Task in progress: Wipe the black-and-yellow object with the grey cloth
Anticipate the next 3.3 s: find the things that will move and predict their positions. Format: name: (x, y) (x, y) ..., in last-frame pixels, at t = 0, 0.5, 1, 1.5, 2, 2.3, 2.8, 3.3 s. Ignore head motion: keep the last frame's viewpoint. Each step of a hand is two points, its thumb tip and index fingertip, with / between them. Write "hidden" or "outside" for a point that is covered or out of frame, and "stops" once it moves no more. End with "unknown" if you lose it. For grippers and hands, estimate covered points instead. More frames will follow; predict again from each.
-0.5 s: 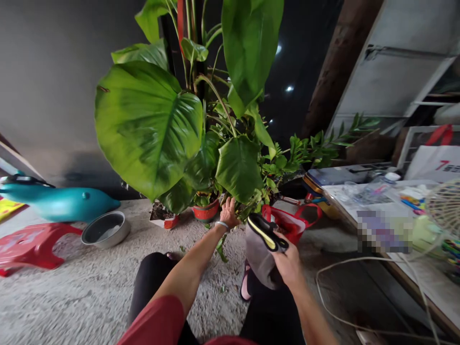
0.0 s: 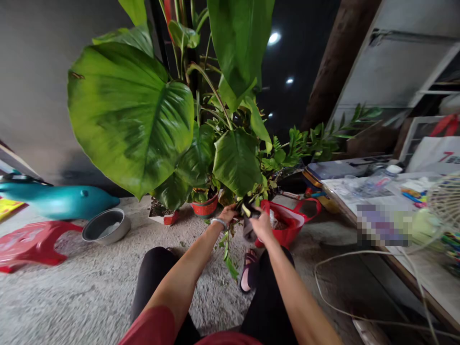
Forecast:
grey cloth with black-and-yellow part: (249, 218) (268, 204) (298, 208) (271, 234) (255, 257) (274, 194) (283, 212) (253, 280)
right hand: (252, 215)/(252, 207) (267, 200)/(267, 192) (292, 208)/(296, 208) (278, 230)/(274, 217) (266, 248)/(259, 235) (272, 205)/(271, 196) (285, 214)/(285, 202) (263, 273)/(255, 261)

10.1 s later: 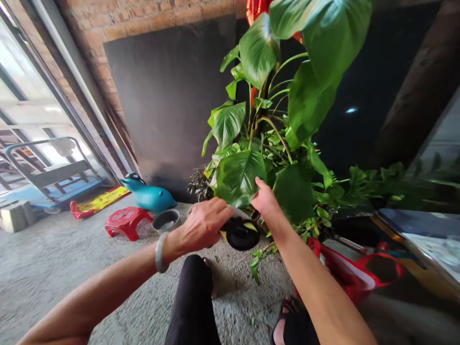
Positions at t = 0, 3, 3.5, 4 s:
grey cloth with black-and-yellow part: (241, 232) (249, 188) (243, 206) (229, 281)
left hand: (220, 212)/(229, 213) (233, 190)/(241, 183) (229, 201)/(235, 197) (229, 271)/(238, 271)
right hand: (253, 174)/(249, 177) (248, 195)/(251, 196) (250, 195)/(254, 197) (251, 195)/(254, 199)

